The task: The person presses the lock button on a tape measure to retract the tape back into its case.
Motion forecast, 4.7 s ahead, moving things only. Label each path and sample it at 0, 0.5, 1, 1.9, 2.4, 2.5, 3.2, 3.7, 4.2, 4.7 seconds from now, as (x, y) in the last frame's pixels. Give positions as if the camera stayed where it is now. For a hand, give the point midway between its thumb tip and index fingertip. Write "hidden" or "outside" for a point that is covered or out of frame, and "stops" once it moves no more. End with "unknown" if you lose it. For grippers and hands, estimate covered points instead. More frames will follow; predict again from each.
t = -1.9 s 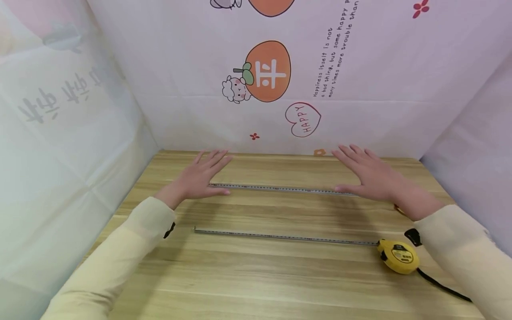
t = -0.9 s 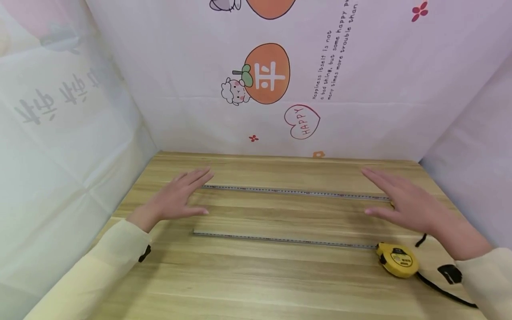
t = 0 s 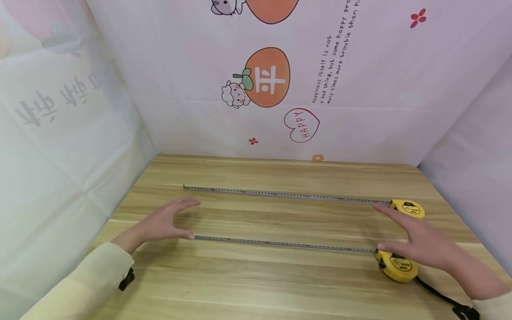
yellow tape measure: (398, 266) (398, 266) (398, 266) (394, 262) (394, 263) (393, 262) (395, 256) (398, 241) (402, 227) (405, 221)
left hand: (202, 220) (201, 228) (201, 235) (200, 237) (199, 236) (199, 236) (198, 235) (197, 226) (194, 213) (192, 199)
right hand: (380, 224) (383, 237) (384, 252) (384, 262) (385, 262) (386, 263) (387, 257) (392, 240) (397, 226) (400, 218)

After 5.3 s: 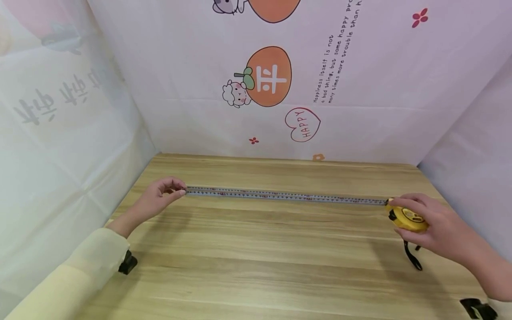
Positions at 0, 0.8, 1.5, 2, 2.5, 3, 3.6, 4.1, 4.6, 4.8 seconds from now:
right hand: (394, 217) (396, 223) (397, 229) (397, 233) (403, 218) (405, 221) (404, 219) (406, 217) (406, 213) (408, 212)

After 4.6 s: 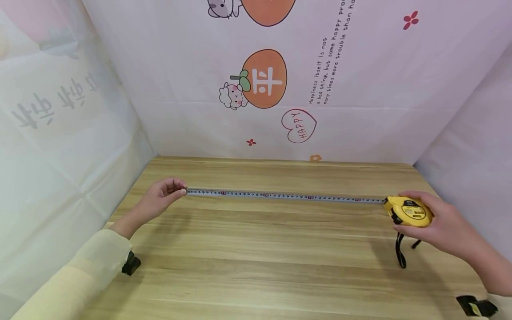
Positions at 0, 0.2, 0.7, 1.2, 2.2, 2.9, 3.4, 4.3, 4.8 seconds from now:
yellow tape measure: (410, 212) (410, 211) (407, 213) (402, 212) (397, 213) (389, 212) (382, 209) (376, 208) (375, 207)
left hand: (191, 191) (191, 191) (192, 190) (193, 191) (196, 191) (200, 191) (203, 192) (206, 191) (208, 190)
right hand: (401, 212) (403, 210) (402, 211) (397, 212) (396, 213) (391, 211) (387, 210) (381, 208) (380, 207)

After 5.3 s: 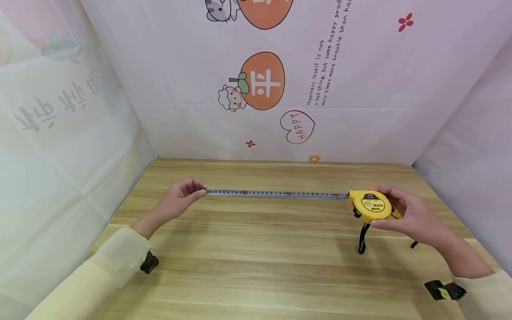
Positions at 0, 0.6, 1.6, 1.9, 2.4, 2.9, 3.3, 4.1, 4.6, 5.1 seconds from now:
yellow tape measure: (371, 205) (370, 205) (367, 205) (367, 205) (365, 206) (364, 205) (361, 205) stops
left hand: (210, 191) (211, 190) (216, 189) (217, 189) (220, 190) (223, 190) (223, 189) (228, 189) (231, 189) (233, 189)
right hand: (376, 206) (374, 206) (371, 206) (371, 206) (369, 207) (368, 207) (365, 206) (363, 206) stops

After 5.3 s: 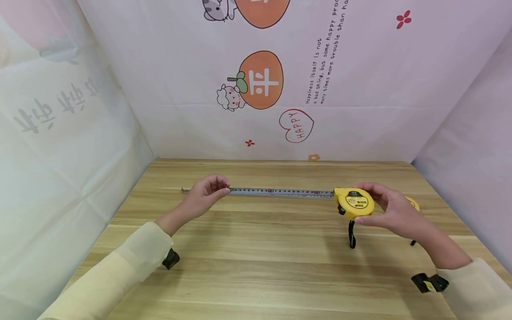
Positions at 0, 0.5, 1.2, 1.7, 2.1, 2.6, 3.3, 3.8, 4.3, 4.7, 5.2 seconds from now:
yellow tape measure: (355, 203) (352, 202) (350, 203) (349, 203) (348, 203) (345, 202) (341, 202) (338, 203) (332, 203) (328, 203) (323, 203)
left hand: (234, 189) (237, 189) (240, 190) (242, 189) (244, 190) (246, 190) (251, 191) (253, 192) (253, 192) stops
right hand: (359, 204) (357, 203) (354, 204) (353, 203) (351, 204) (349, 203) (346, 204) (342, 204) (337, 204) (332, 204) (327, 205)

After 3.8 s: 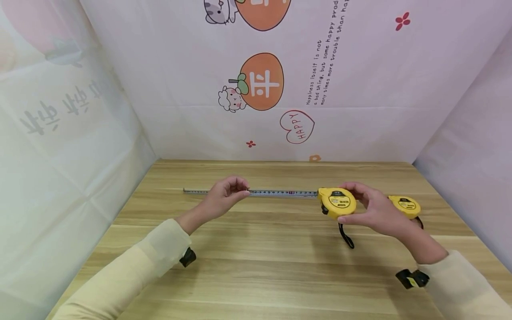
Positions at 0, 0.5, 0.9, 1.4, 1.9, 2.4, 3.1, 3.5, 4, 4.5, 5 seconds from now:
yellow tape measure: (338, 203) (333, 202) (328, 203) (324, 203) (321, 204) (319, 204) (313, 204) (311, 204) (308, 205) (306, 205) (304, 206)
left hand: (254, 192) (255, 193) (255, 193) (258, 195) (259, 195) (261, 196) (263, 196) (265, 196) (266, 197) (267, 197) (270, 198)
right hand: (342, 203) (337, 204) (332, 204) (328, 205) (325, 206) (323, 205) (317, 206) (315, 206) (312, 206) (310, 207) (308, 207)

